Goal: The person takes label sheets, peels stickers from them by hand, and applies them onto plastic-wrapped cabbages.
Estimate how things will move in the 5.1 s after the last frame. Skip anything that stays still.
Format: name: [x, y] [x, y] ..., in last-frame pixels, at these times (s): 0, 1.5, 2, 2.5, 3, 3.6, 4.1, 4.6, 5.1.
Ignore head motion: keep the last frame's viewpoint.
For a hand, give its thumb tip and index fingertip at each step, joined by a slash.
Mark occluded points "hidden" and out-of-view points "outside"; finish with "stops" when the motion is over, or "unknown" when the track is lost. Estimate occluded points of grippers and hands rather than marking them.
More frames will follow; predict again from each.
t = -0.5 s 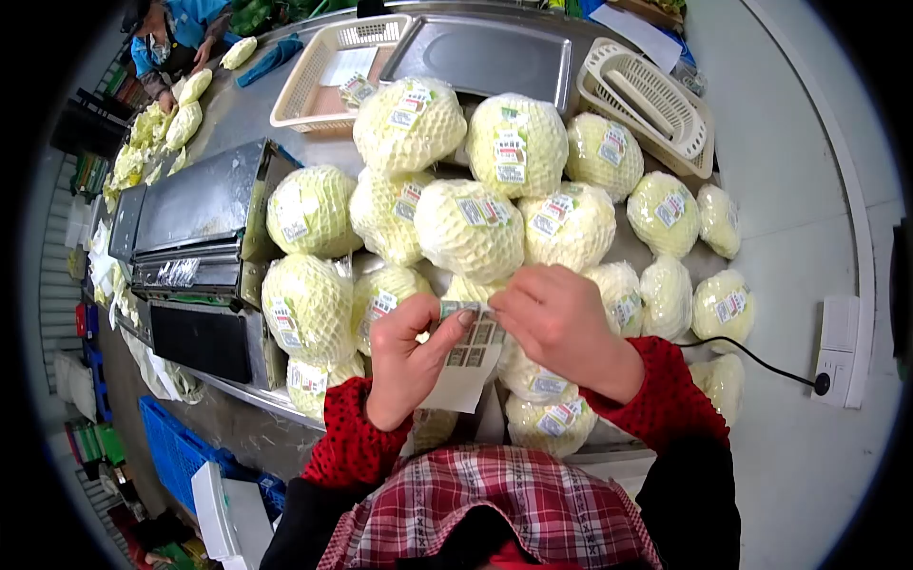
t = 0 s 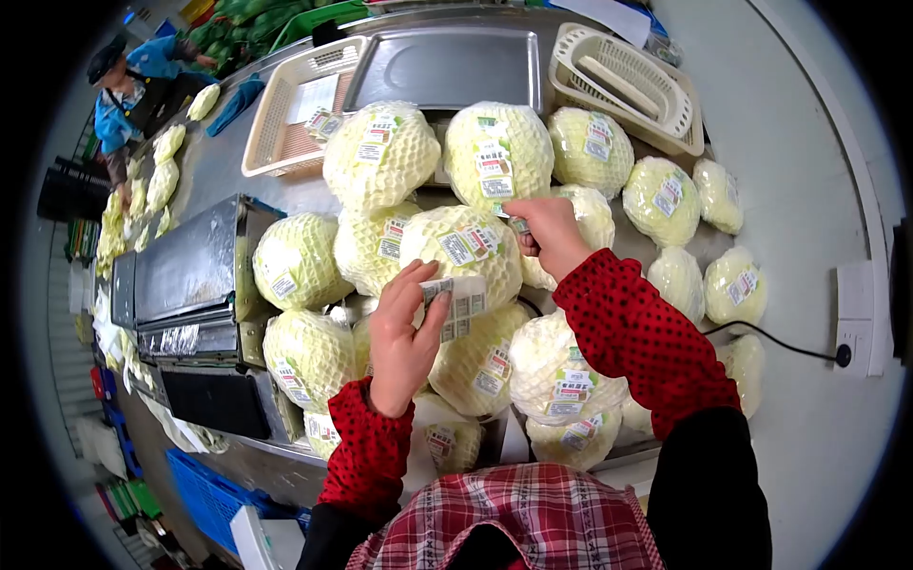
white sheet of green stickers: [454, 306] [417, 479] [425, 459] [434, 436] [431, 525] [407, 531] [403, 507] [413, 477] [420, 477]
small green sticker: hidden hidden hidden hidden hidden hidden [460, 456] [460, 433] hidden
left hand: [442, 296]/[436, 278] [458, 413]/[454, 401] [448, 407]/[449, 396] [441, 412]/[447, 393] [423, 511]/[427, 507] [402, 533]/[401, 532] [400, 510]/[394, 503] [419, 455]/[417, 442] [418, 457]/[409, 451]
right hand: [505, 201]/[511, 213] [510, 326]/[512, 318] [506, 324]/[507, 318] [482, 370]/[482, 360] [458, 530]/[473, 505] [419, 538]/[417, 529] [464, 456]/[463, 458] [463, 430]/[463, 436] [461, 417]/[480, 415]

